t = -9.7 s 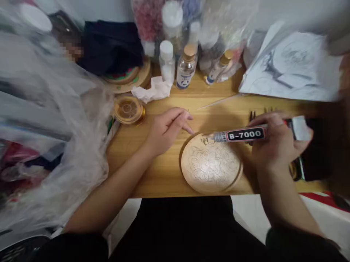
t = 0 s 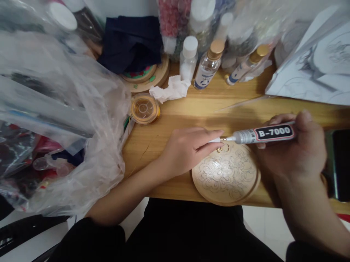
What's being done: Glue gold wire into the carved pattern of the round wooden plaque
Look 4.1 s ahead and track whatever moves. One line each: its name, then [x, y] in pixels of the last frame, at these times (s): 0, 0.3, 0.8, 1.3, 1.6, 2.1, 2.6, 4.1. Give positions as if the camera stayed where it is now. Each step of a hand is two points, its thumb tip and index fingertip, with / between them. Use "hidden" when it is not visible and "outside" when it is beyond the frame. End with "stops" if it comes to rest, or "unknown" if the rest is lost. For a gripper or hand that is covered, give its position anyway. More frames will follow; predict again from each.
B-7000 glue tube: [272, 133] [271, 132] [257, 129] [261, 127] [251, 115] [232, 114] stops
small white glue cap: [215, 140] [213, 138] [209, 134] [207, 132] [203, 114] [197, 108] stops
black tweezers: hidden hidden hidden hidden hidden hidden [277, 137] [250, 129]
left hand: [223, 144]/[226, 137] [221, 141]/[224, 133] [223, 139]/[222, 129] [218, 136]/[219, 127] [201, 125]/[209, 109] [193, 136]/[197, 139] [191, 128]/[195, 128] [256, 199]/[263, 183]
right hand: [293, 109]/[277, 125] [297, 108]/[278, 125] [289, 112]/[265, 123] [305, 110]/[270, 120] [285, 113]/[263, 116] [256, 115]/[260, 113] [315, 161]/[318, 157] [222, 130]/[216, 122]

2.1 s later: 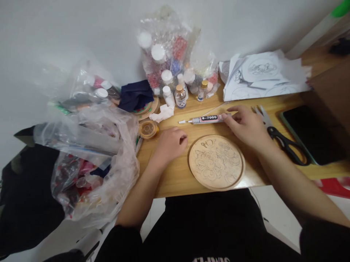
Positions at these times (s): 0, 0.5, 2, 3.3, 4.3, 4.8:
black tweezers: hidden [246, 127] [212, 123] [202, 132] [202, 131] [209, 127]
left hand: [184, 139]/[188, 141] [181, 133]/[185, 134] [246, 178]/[250, 165] [245, 178]/[252, 166] stops
right hand: [220, 115]/[225, 114] [274, 135]/[279, 133] [194, 127]/[189, 124] [190, 138]/[188, 138] [190, 137]/[189, 137] [195, 134]/[194, 134]

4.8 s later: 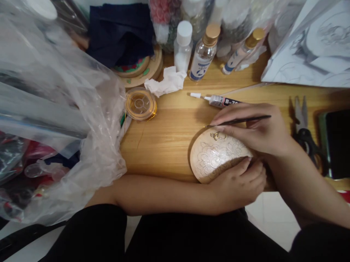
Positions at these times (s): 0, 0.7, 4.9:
black tweezers: [240, 121] [240, 127] [234, 153]
small piece of gold wire: [206, 126] [210, 132] [208, 142]
right hand: [215, 127]/[214, 127] [217, 134]/[214, 134] [216, 151]/[212, 143]

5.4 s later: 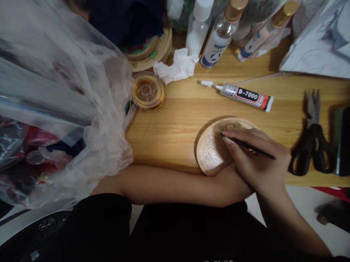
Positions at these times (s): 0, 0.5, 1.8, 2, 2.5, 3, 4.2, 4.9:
black tweezers: [248, 146] [258, 142] [297, 142] [317, 148] [331, 163] [321, 163] outside outside
small piece of gold wire: [219, 134] [221, 133] hidden hidden hidden hidden [284, 183] [288, 185]
right hand: [227, 142]/[224, 135] [231, 138]/[231, 132] [269, 141]/[269, 140] [285, 150]/[278, 145] [296, 173]/[286, 161] [289, 169]/[278, 161] [303, 200]/[314, 205] [307, 203]/[317, 207]

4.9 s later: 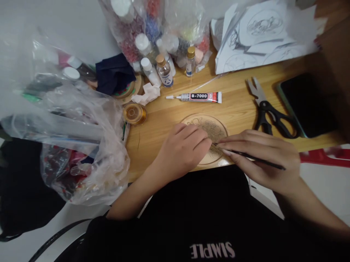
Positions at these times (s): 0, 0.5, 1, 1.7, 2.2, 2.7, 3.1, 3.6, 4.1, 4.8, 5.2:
round carved wooden plaque: [206, 139] [206, 139] [206, 139] [201, 141] [206, 140] [216, 138] [217, 137] stops
black tweezers: [252, 157] [253, 159] [250, 158] [240, 150] [230, 142] [217, 144] [205, 140] stops
left hand: [208, 143]/[207, 145] [207, 144]/[208, 145] [208, 145]/[207, 146] [181, 130]/[178, 127] [178, 133]/[180, 120] [185, 145]/[182, 125] [182, 139]/[182, 130] stops
right hand: [227, 153]/[217, 150] [227, 154]/[217, 150] [226, 153]/[218, 150] [221, 146]/[215, 144] [216, 140]/[212, 138] [205, 142]/[198, 137] [197, 140]/[188, 135] stops

